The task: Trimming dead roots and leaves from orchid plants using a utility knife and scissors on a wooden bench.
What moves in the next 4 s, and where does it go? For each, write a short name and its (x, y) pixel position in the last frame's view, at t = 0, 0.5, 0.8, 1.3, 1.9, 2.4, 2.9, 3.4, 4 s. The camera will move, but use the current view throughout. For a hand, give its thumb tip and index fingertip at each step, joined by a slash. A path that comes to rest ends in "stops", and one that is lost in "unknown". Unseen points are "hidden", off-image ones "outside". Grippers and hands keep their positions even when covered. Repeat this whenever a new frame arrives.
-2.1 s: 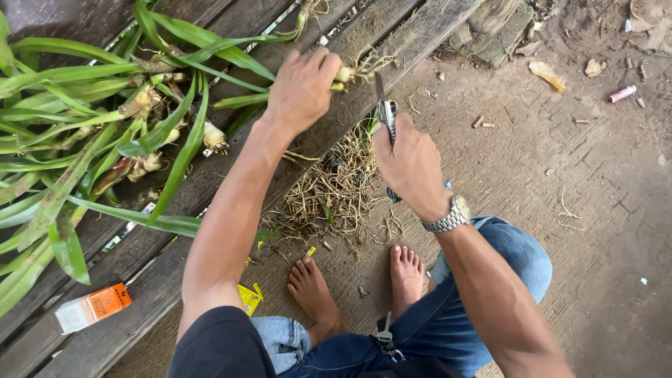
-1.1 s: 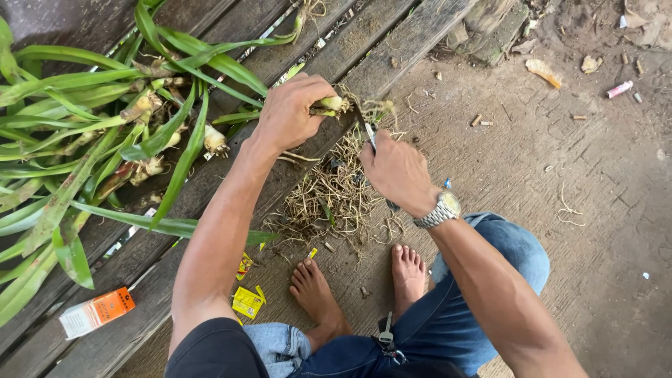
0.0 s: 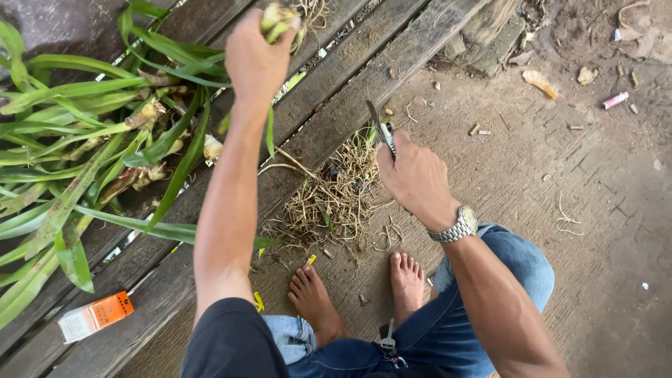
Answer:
grey utility knife: (387, 139) (389, 122) (372, 127) (364, 130) (363, 135) (363, 145) (359, 129) (317, 103) (333, 111)
orchid plant with pale bulb: (275, 21) (346, 128) (344, 134) (347, 147) (345, 148) (340, 143) outside (23, 166) outside
orchid plant with thin stem: (296, 37) (279, 100) (302, 99) (295, 120) (294, 121) (289, 121) hidden hidden hidden
left hand: (294, 31)/(281, 25) (337, 117)/(339, 113) (340, 132)/(334, 121) (330, 132)/(330, 124) (328, 135)/(328, 125) (326, 134)/(326, 125) outside (19, 177)/(4, 163) outside
right hand: (386, 145)/(392, 164) (386, 130)/(391, 139) (369, 137)/(377, 146) (361, 141)/(371, 149) (361, 145)/(367, 153) (363, 155)/(368, 165) (350, 133)/(358, 137) (317, 122)/(321, 94) (139, 224)/(140, 259)

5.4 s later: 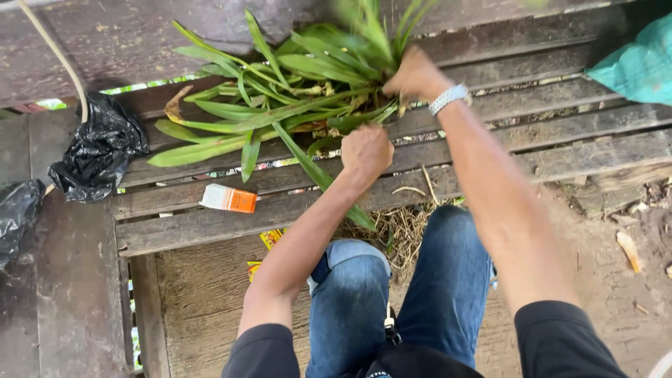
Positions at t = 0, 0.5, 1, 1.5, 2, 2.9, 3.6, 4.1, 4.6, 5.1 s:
large bunch of orchid plants: (391, 47) (439, 47) (446, 82) (427, 97) (417, 83) (491, 88) (389, 125) (352, 137) (149, 177) (152, 202)
orchid plant with reddish stem: hidden hidden hidden hidden hidden hidden (245, 148) (245, 148) (285, 137) (356, 59)
left hand: (377, 138)/(372, 146) (356, 181)/(348, 182) (301, 125)/(306, 141) (365, 87)/(352, 61) (323, 112)/(325, 124) (370, 113)/(348, 108) (396, 131)/(385, 132) (385, 154)/(381, 133) (184, 141)/(190, 136) (198, 173)/(203, 171)
right hand: (383, 91)/(392, 79) (411, 55)/(412, 50) (415, 86)/(425, 92) (399, 96)/(406, 106) (375, 102)/(387, 101) (455, 70)/(449, 74) (364, 126)/(368, 119) (336, 128)/(350, 112) (332, 137)/(321, 122) (370, 59)/(363, 64)

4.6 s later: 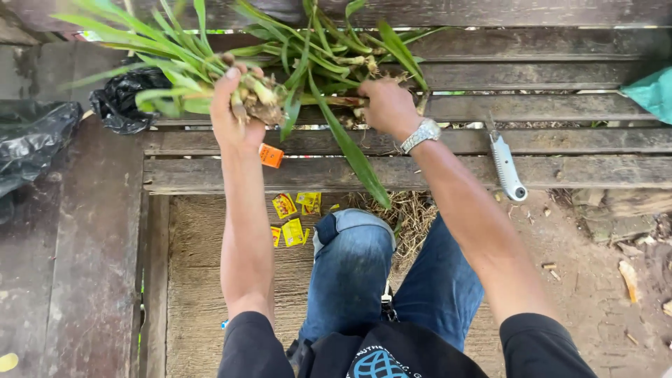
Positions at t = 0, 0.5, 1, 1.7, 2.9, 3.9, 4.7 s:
grey utility knife: (505, 166) (505, 166) (505, 166) (529, 146) (439, 173) (430, 188) (462, 149)
large bunch of orchid plants: (215, 82) (213, 113) (312, 99) (302, 90) stops
orchid plant with reddish stem: (320, 101) (411, 26) (486, 85) (495, 109) (491, 157) (503, 181) (503, 181)
pale orchid stem piece: hidden hidden hidden (430, 121) (417, 163) (415, 162) (414, 137)
left hand: (238, 71)/(242, 70) (239, 111)/(243, 112) (333, 136)/(320, 133) (374, 115)/(362, 85) (413, 174)/(420, 166) (412, 172)/(418, 160) (401, 130)/(410, 131)
right hand: (368, 106)/(359, 91) (426, 27)/(418, 31) (461, 108)/(461, 110) (503, 174)/(506, 172) (429, 210)/(436, 186) (421, 215)/(428, 192) (452, 161)/(466, 146)

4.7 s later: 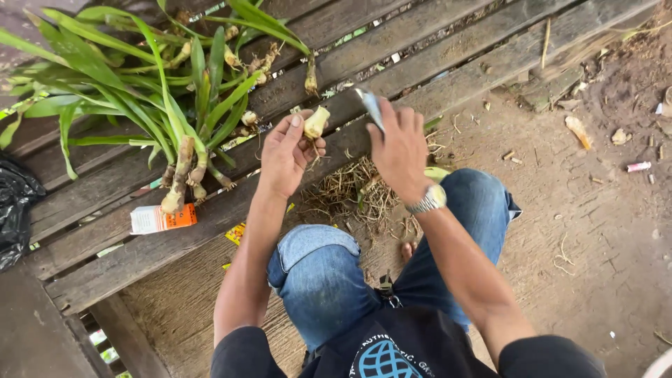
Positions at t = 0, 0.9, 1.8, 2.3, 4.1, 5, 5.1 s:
large bunch of orchid plants: (173, 128) (173, 128) (173, 128) (100, 148) (172, 140) (164, 147) (155, 139)
left hand: (299, 120)/(311, 113) (328, 127)/(326, 124) (226, 166)/(154, 158) (120, 159)/(120, 169) (197, 155)/(199, 150) (199, 156)/(196, 150) (202, 155)/(202, 150)
right hand: (371, 123)/(377, 100) outside (295, 90)/(299, 74) (257, 105)/(263, 97) outside (249, 88)/(229, 86) (243, 99)/(231, 88)

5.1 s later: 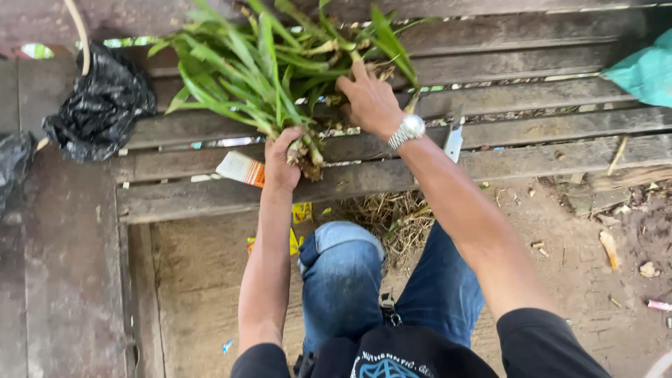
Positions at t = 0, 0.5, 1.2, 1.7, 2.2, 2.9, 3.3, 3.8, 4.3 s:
large bunch of orchid plants: (268, 105) (267, 111) (270, 111) (277, 111) (271, 114) (271, 111) (268, 109) (230, 100) (188, 123)
small bunch of orchid plants: hidden hidden hidden hidden hidden (387, 83) (371, 75) (409, 40) (387, 40)
left hand: (301, 132)/(300, 128) (289, 130)/(293, 129) (289, 134)/(293, 133) (304, 134)/(301, 127) (302, 136)/(302, 124) (303, 135)/(300, 120) (304, 134)/(302, 121) (250, 119)/(251, 111) (223, 132)/(214, 112)
right hand: (351, 101)/(345, 90) outside (418, 109)/(418, 102) (327, 134)/(329, 127) (359, 102)/(364, 102) (362, 105)/(367, 81) (358, 113)/(381, 92) (398, 49)/(394, 57) (359, 46)/(370, 73)

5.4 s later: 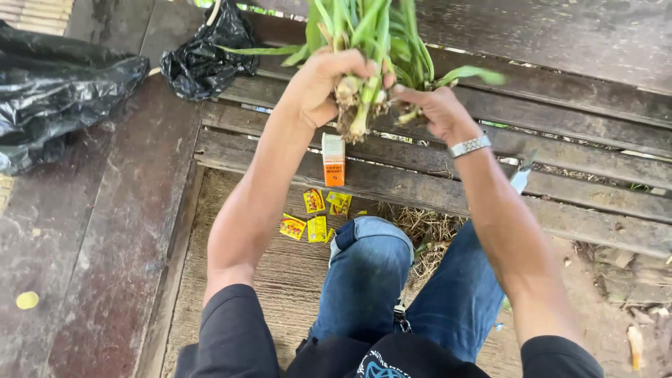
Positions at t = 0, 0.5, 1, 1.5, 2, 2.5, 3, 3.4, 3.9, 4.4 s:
large bunch of orchid plants: (362, 53) (381, 42) (181, 52) (321, 94) (328, 98) (372, 81) (230, 67) (264, 82) (263, 76) (230, 100)
small bunch of orchid plants: (418, 73) (427, 49) (610, 61) (412, 72) (449, 55) (437, 43) (475, 28) (440, 77) (516, 31) (411, 63)
left hand: (374, 79)/(378, 73) (386, 36)/(394, 34) (199, 44)/(186, 20) (355, 103)/(354, 100) (358, 112)/(355, 106) (394, 95)/(400, 85) (258, 63)/(262, 58) (293, 83)/(287, 75) (291, 78)/(285, 73) (262, 112)/(257, 101)
right hand: (394, 94)/(398, 99) (397, 66)/(406, 80) (594, 28)/(581, 41) (426, 101)/(426, 95) (451, 82)/(461, 72) (410, 73)/(424, 71) (447, 47)/(464, 33) (442, 110)/(454, 104) (507, 17)/(519, 19) (432, 72)/(425, 70)

